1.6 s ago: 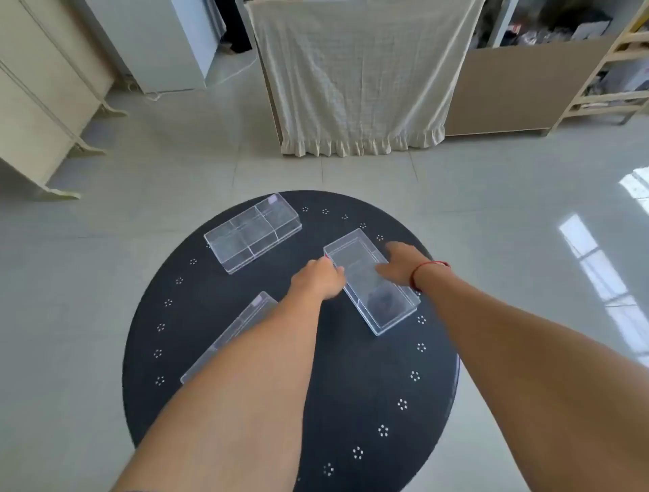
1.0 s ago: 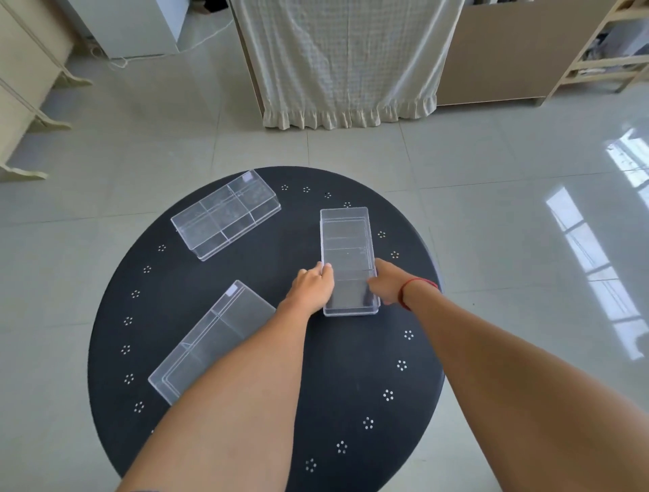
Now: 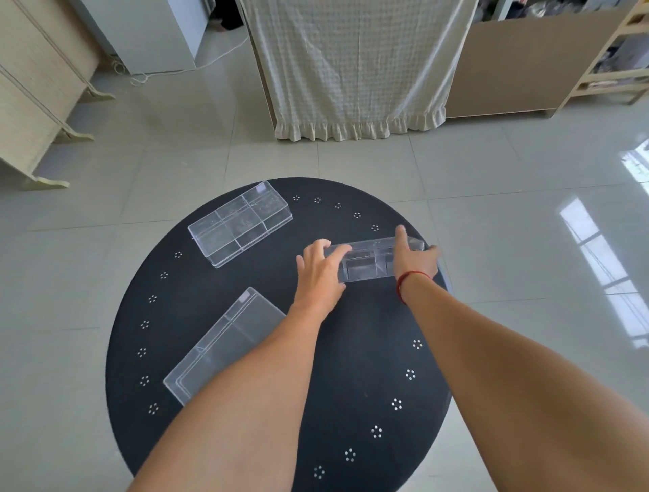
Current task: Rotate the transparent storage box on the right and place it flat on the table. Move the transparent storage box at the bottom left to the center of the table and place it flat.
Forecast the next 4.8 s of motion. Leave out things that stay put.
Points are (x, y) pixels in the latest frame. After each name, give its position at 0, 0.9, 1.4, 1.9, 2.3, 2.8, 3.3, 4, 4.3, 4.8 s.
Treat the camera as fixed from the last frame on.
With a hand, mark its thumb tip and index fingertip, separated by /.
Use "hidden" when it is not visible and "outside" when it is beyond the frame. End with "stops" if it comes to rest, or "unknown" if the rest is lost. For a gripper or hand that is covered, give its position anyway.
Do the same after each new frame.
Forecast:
transparent plastic storage box: (375, 259) (361, 269) (372, 285) (377, 284) stops
transparent plastic storage box: (225, 346) (225, 346) (225, 346) (221, 353) (217, 341) (217, 334) (205, 315) (233, 342) (238, 348) (246, 362)
left hand: (347, 285)/(347, 245) (350, 278)/(338, 256) (337, 287)/(323, 267) (218, 352)/(204, 331) (203, 333)/(177, 307) (198, 331)/(164, 319) (164, 295)/(162, 299) (213, 356)/(195, 323) (217, 363)/(211, 327) (208, 342)/(199, 310)
right hand: (402, 229)/(423, 247) (382, 281)/(378, 253) (363, 290)/(370, 262) (252, 336)/(251, 307) (243, 336)/(278, 302) (237, 301)/(284, 306) (241, 265)/(273, 269) (264, 341)/(274, 306) (264, 351)/(257, 316) (254, 334)/(252, 299)

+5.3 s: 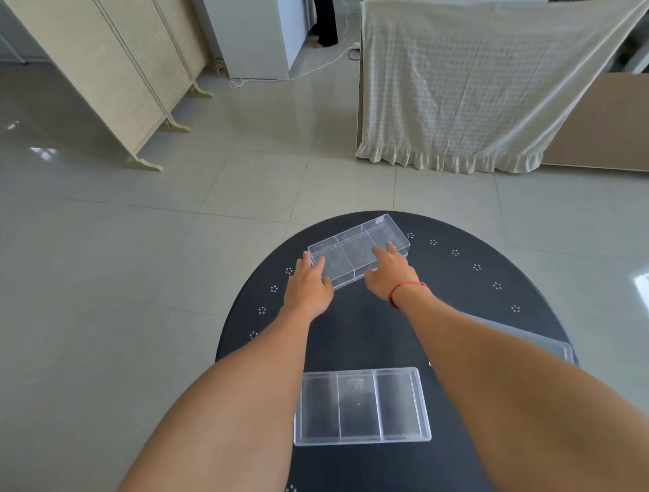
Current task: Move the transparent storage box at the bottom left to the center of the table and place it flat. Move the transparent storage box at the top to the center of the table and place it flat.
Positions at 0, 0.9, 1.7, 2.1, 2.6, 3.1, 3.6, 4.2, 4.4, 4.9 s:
transparent plastic storage box: (358, 251) (352, 290) (353, 267) (365, 297) (365, 310) (364, 292) (364, 251) (363, 235) (362, 231) (362, 228)
left hand: (324, 276)/(320, 255) (326, 276)/(295, 267) (313, 249)/(309, 249) (329, 293)/(329, 289) (343, 308)/(325, 286) (361, 292)/(350, 266) (360, 248)/(350, 226) (358, 230)/(345, 214) (358, 230)/(344, 211) (370, 232)/(357, 217)
right hand: (371, 271)/(373, 251) (372, 277)/(405, 253) (383, 237)/(395, 242) (398, 292)/(403, 281) (392, 313)/(400, 283) (379, 298)/(383, 264) (376, 254)/(382, 225) (374, 234)/(380, 227) (373, 233)/(380, 216) (390, 246)/(401, 226)

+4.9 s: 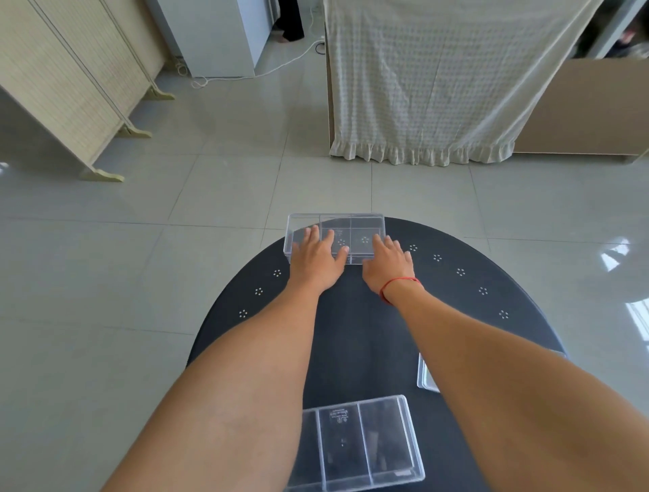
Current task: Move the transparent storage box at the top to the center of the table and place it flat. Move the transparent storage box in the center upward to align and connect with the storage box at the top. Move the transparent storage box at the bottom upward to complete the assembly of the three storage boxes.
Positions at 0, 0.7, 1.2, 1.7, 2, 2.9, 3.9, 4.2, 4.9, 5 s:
transparent plastic storage box: (428, 375) (496, 374) (411, 333) (339, 319) (334, 303) (335, 283) stops
transparent plastic storage box: (347, 445) (347, 445) (347, 445) (347, 445) (347, 445) (347, 445) (347, 445) (347, 445) (339, 421) (339, 407)
left hand: (344, 245)/(329, 228) (491, 387)/(472, 341) (401, 346)/(391, 306) (337, 331)/(317, 296) (328, 315)/(311, 280) (328, 293)/(310, 263) (327, 299)/(308, 273) (324, 366)/(302, 336) (343, 444)/(307, 392) (342, 428)/(307, 377)
right hand: (367, 258)/(377, 235) (512, 394)/(515, 354) (426, 349)/(432, 319) (360, 336)/(357, 302) (349, 318)/(350, 284) (349, 295)/(354, 264) (349, 297)/(356, 276) (358, 376)/(367, 343) (366, 444)/(368, 387) (364, 428)/(367, 374)

